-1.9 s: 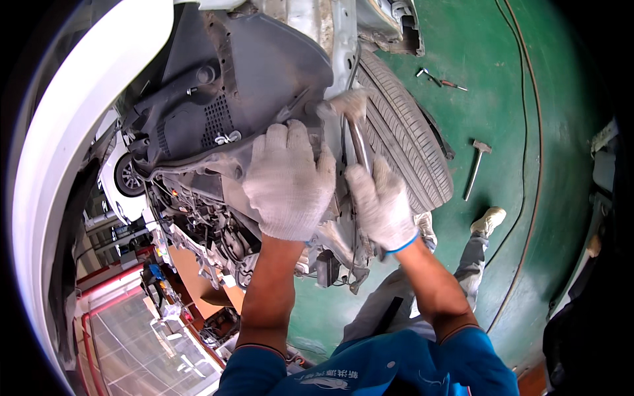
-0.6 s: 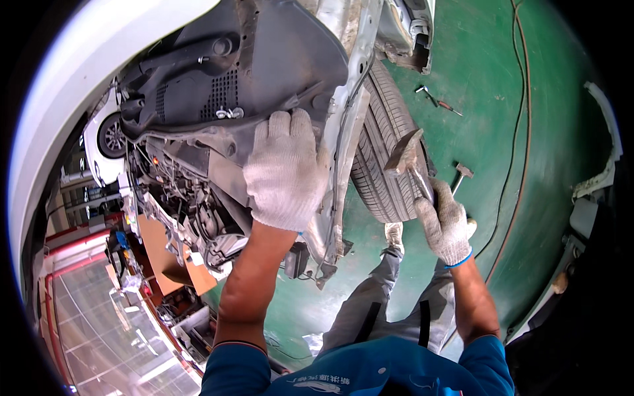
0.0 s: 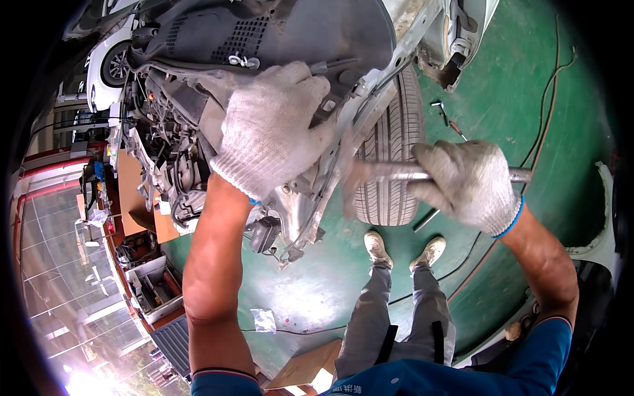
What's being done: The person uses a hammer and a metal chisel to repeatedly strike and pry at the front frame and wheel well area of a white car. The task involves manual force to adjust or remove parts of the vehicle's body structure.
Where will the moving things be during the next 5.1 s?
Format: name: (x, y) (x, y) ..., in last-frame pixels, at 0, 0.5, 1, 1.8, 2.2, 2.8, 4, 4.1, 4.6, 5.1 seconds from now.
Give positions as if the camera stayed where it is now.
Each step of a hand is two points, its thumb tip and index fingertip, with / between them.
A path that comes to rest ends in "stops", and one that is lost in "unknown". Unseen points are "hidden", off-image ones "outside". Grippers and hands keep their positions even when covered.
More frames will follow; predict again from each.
metal hammer with rusty curved head: (406, 172) (410, 143) (404, 163) (394, 187) (396, 202) (432, 186) (362, 139) (363, 136) (348, 214) (381, 162)
left hand: (323, 115)/(320, 85) (321, 113)/(319, 88) (320, 115)/(316, 86) (321, 116)/(317, 86) (323, 116)/(317, 89) (301, 111)/(310, 77) (309, 100)/(286, 74) (310, 102)/(287, 73) (301, 100)/(285, 72) (298, 98)/(277, 67)
right hand: (416, 191)/(426, 158) (416, 178)/(430, 155) (414, 189)/(426, 157) (409, 205)/(424, 177) (414, 219)/(419, 179) (430, 196)/(436, 177) (369, 167)/(370, 137) (370, 161)/(371, 131) (371, 214)/(358, 183) (380, 190)/(378, 160)

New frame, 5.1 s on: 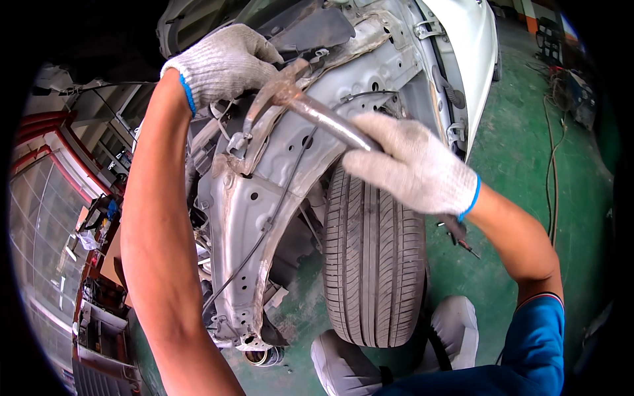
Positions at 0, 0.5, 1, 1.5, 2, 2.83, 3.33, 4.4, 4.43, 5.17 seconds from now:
metal hammer with rusty curved head: (342, 130) (355, 159) (393, 19) (392, 62) (367, 81) (385, 72) (508, 154) (400, 66) stops
left hand: (272, 81)/(267, 70) (277, 82)/(278, 67) (275, 79)/(281, 67) (278, 78)/(280, 73) (275, 78)/(278, 72) (272, 78)/(275, 71) (279, 84)/(283, 67) (297, 72)/(289, 74) (297, 72)/(289, 74) (289, 73)/(282, 77)
right hand: (341, 171)/(343, 146) (381, 194)/(383, 148) (397, 51)/(394, 18) (390, 83)/(395, 64) (361, 105)/(376, 92) (379, 94)/(392, 81) (505, 180)/(498, 176) (386, 78)/(413, 72) (387, 78)/(414, 72) (391, 91)/(411, 78)

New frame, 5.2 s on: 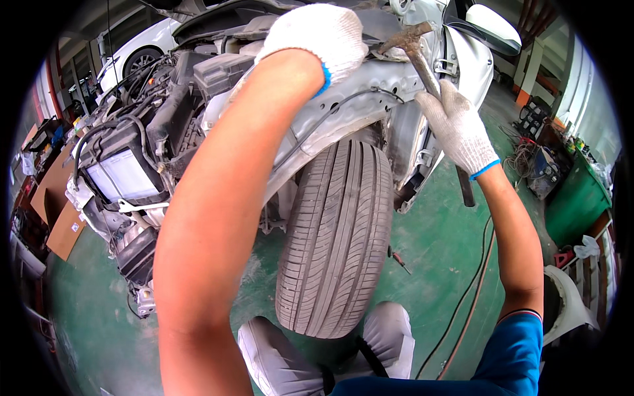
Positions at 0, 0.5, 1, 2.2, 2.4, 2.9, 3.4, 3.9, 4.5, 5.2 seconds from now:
metal hammer with rusty curved head: (432, 87) (431, 160) hidden (439, 209) (428, 221) (428, 223) (429, 218) (422, 229) (419, 234) (417, 294)
right hand: (417, 99)/(433, 97) (414, 101)/(421, 86) (427, 112)/(425, 113) (428, 219)/(426, 219) (421, 230)/(422, 233) (418, 231)/(419, 234) (418, 227)/(419, 229) (415, 234)/(415, 239) (416, 237)/(413, 245) (413, 302)/(418, 302)

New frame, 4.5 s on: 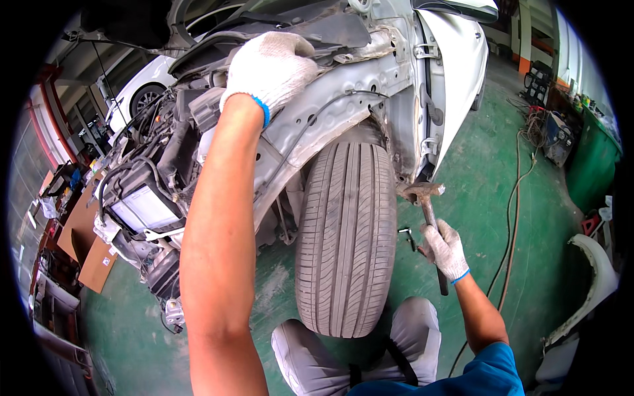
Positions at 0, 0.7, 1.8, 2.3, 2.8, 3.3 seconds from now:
metal hammer with rusty curved head: (432, 224) (445, 285) (429, 324) stops
left hand: (309, 70)/(304, 50) (311, 60)/(310, 55) (298, 86)/(304, 73) (274, 138)/(269, 104) outside unknown
right hand: (425, 227)/(425, 236) (441, 294)/(447, 293) (448, 345)/(452, 341) outside (468, 356)/(470, 357) outside

